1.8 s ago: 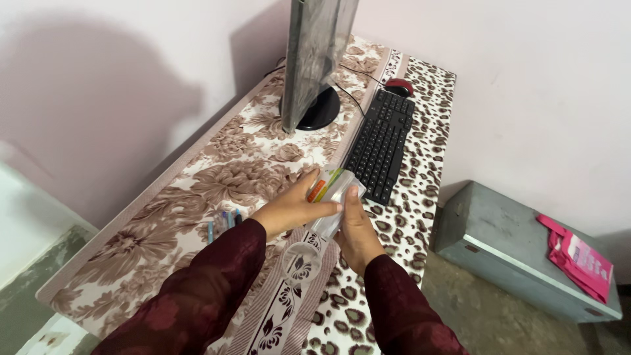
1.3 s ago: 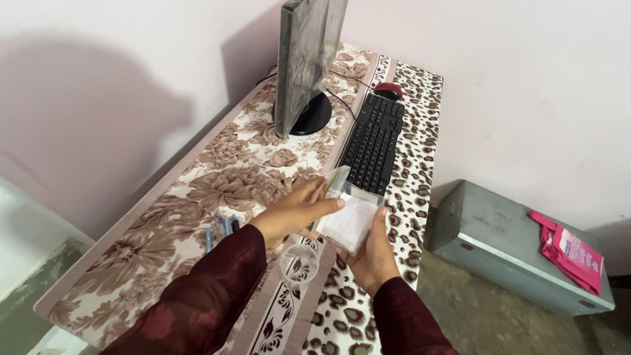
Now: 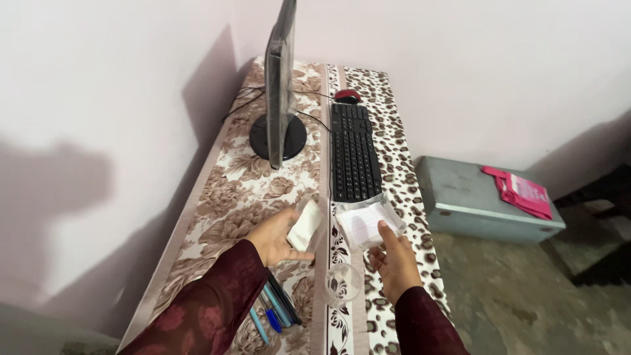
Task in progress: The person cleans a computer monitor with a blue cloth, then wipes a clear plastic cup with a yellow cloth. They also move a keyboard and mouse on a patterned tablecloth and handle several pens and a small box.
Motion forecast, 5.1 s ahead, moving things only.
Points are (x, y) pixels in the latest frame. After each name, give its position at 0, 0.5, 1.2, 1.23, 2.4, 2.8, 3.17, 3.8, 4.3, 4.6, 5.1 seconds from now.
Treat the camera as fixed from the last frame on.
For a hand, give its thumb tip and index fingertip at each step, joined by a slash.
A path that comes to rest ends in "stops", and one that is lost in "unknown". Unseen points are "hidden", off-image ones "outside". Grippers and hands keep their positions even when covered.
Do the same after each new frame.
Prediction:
clear plastic box: (370, 223) (370, 232) (351, 227) (350, 227) (322, 225) (321, 224) (331, 209) (342, 201) (331, 205) (324, 209) (338, 208)
stack of white paper slips: (368, 225) (372, 234) (354, 231) (353, 230) (325, 222) (326, 219) (332, 208) (346, 198) (333, 209) (307, 232) (320, 256)
left hand: (301, 213)/(310, 217) (290, 229)/(295, 228) (327, 231)/(330, 218) (329, 232)/(332, 218) (300, 207)/(309, 214) (304, 214)/(307, 219) (285, 198)/(292, 202) (282, 192)/(300, 201) (280, 190)/(302, 203) (281, 193)/(300, 203) (272, 191)/(278, 197)
right hand: (384, 224)/(382, 229) (380, 239)/(382, 248) (366, 236)/(374, 236) (364, 235)/(373, 234) (325, 249)/(325, 226) (324, 250)/(316, 225) (331, 236)/(338, 205) (335, 230)/(346, 205) (333, 238)/(313, 216) (335, 242)/(306, 220) (340, 213)/(353, 200)

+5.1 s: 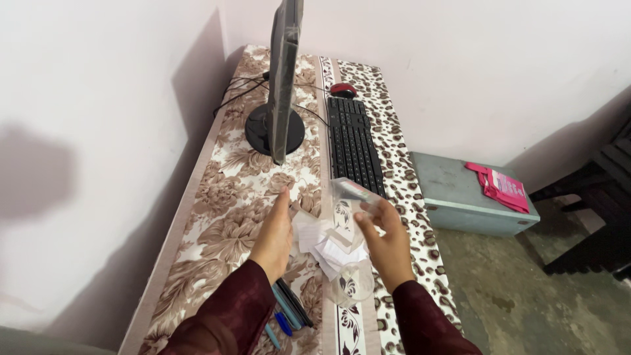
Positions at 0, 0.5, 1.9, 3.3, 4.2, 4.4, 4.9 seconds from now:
clear plastic box: (353, 209) (385, 230) hidden hidden hidden hidden (412, 256)
yellow and grey cloth: hidden hidden outside outside (370, 241) (447, 228) (548, 266)
left hand: (284, 191)/(284, 197) (323, 209)/(321, 205) outside (30, 276)/(60, 257) (391, 166)/(396, 144) (455, 187)/(454, 161) (423, 220)/(430, 211)
right hand: (356, 215)/(366, 201) (405, 227)/(397, 235) (273, 301)/(247, 284) (292, 292)/(271, 281) (453, 176)/(437, 169) (555, 177)/(528, 165) (628, 215)/(594, 209)

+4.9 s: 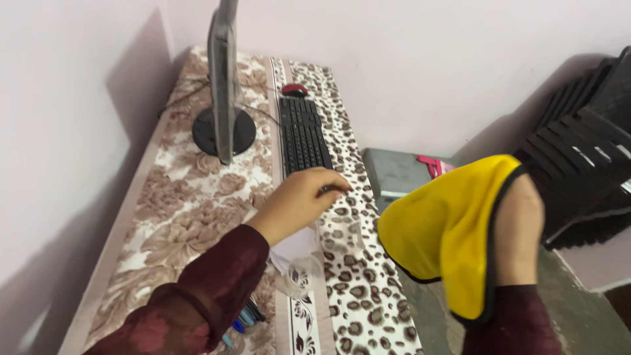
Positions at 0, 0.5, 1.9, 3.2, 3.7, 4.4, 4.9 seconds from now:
yellow and grey cloth: (454, 229) (377, 277) (403, 255) (381, 282) (362, 241) (354, 280) (351, 254)
clear plastic cup: (298, 278) (305, 267) (321, 221) (365, 224) (327, 186) (357, 218) (334, 223)
left hand: (339, 195)/(347, 187) (317, 272)/(315, 231) (322, 212)/(317, 189) (377, 219)/(366, 183) (314, 153)/(326, 151) (363, 204)/(357, 186) (332, 184)/(344, 190)
right hand: (509, 176)/(486, 175) (421, 238)/(411, 234) (453, 211)/(443, 209) (399, 217)/(375, 206) (392, 207)/(389, 194) (409, 223)/(393, 209) (374, 215)/(381, 194)

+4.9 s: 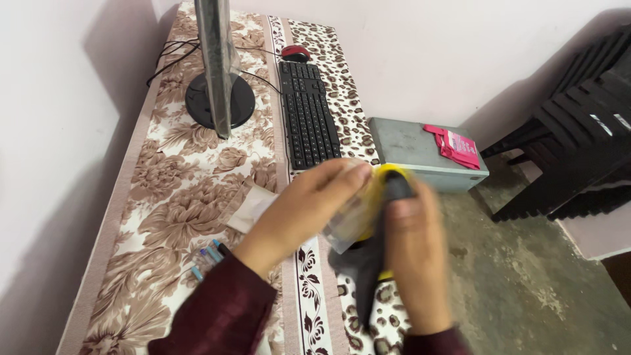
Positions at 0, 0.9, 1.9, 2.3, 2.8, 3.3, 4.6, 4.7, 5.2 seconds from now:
yellow and grey cloth: (371, 247) (364, 270) (346, 237) (363, 266) (354, 249) (351, 255) (350, 233) (351, 236) (359, 272)
clear plastic cup: (352, 212) (359, 205) (347, 186) (364, 192) (349, 178) (337, 188) (349, 184) (351, 186) (376, 214)
left hand: (350, 165)/(363, 171) (360, 187)/(352, 175) (324, 158)/(333, 161) (385, 214)/(374, 146) (346, 159)/(343, 166) (356, 167)/(345, 161) (322, 147)/(317, 170) (326, 145)/(318, 167) (350, 178)/(355, 183)
right hand: (401, 203)/(408, 177) (400, 202)/(386, 201) (339, 238)/(354, 211) (420, 206)/(394, 192) (369, 219)/(366, 209) (384, 215)/(371, 204) (347, 242)/(363, 200) (349, 237)/(356, 205) (373, 261)/(379, 237)

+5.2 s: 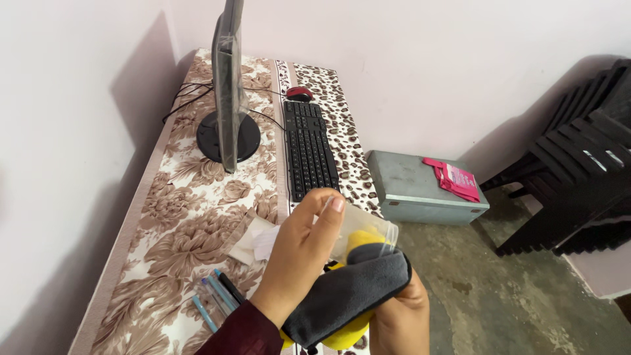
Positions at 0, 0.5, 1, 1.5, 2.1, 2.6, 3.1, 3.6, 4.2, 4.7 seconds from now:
yellow and grey cloth: (350, 291) (409, 293) (401, 296) (433, 273) (407, 285) (435, 286) (387, 299) (402, 319) (413, 322) (380, 307)
clear plastic cup: (361, 235) (361, 196) (408, 243) (404, 228) (411, 228) (414, 244) (407, 207) (415, 220) (420, 231) (429, 209)
left hand: (337, 204)/(343, 208) (348, 203)/(325, 188) (421, 267)/(393, 210) (388, 230)/(382, 195) (421, 229)/(401, 192) (399, 214)/(401, 201) (399, 185)/(388, 167) (427, 210)/(404, 171) (429, 219)/(407, 184) (426, 196)/(401, 151)
right hand: (363, 281)/(368, 258) (459, 255)/(421, 243) (452, 241)/(426, 221) (500, 234)/(465, 226) (456, 225)/(442, 196) (471, 218)/(483, 220) (422, 242)/(418, 232) (445, 238)/(467, 197) (455, 228)/(459, 208) (440, 251)/(443, 212)

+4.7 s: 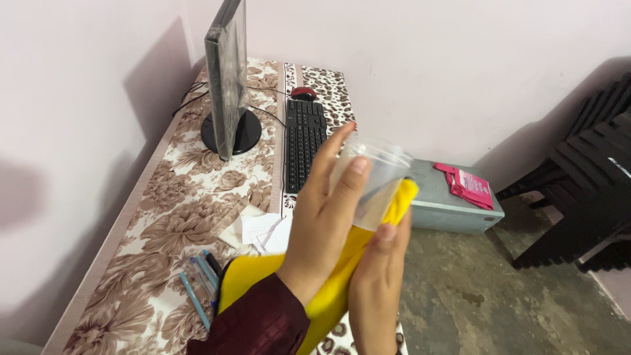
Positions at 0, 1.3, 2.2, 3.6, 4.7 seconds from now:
yellow and grey cloth: (330, 281) (351, 292) (350, 297) (343, 296) (314, 318)
clear plastic cup: (370, 182) (346, 213) (348, 231) (325, 240) (324, 245)
left hand: (356, 165)/(351, 130) (353, 240)/(349, 190) (356, 250)/(353, 194) (320, 201)/(325, 242) (317, 204)/(316, 231)
right hand: (388, 228)/(400, 194) (370, 237)/(361, 220) (379, 245)/(368, 228) (356, 258)/(337, 229) (314, 286)/(319, 261)

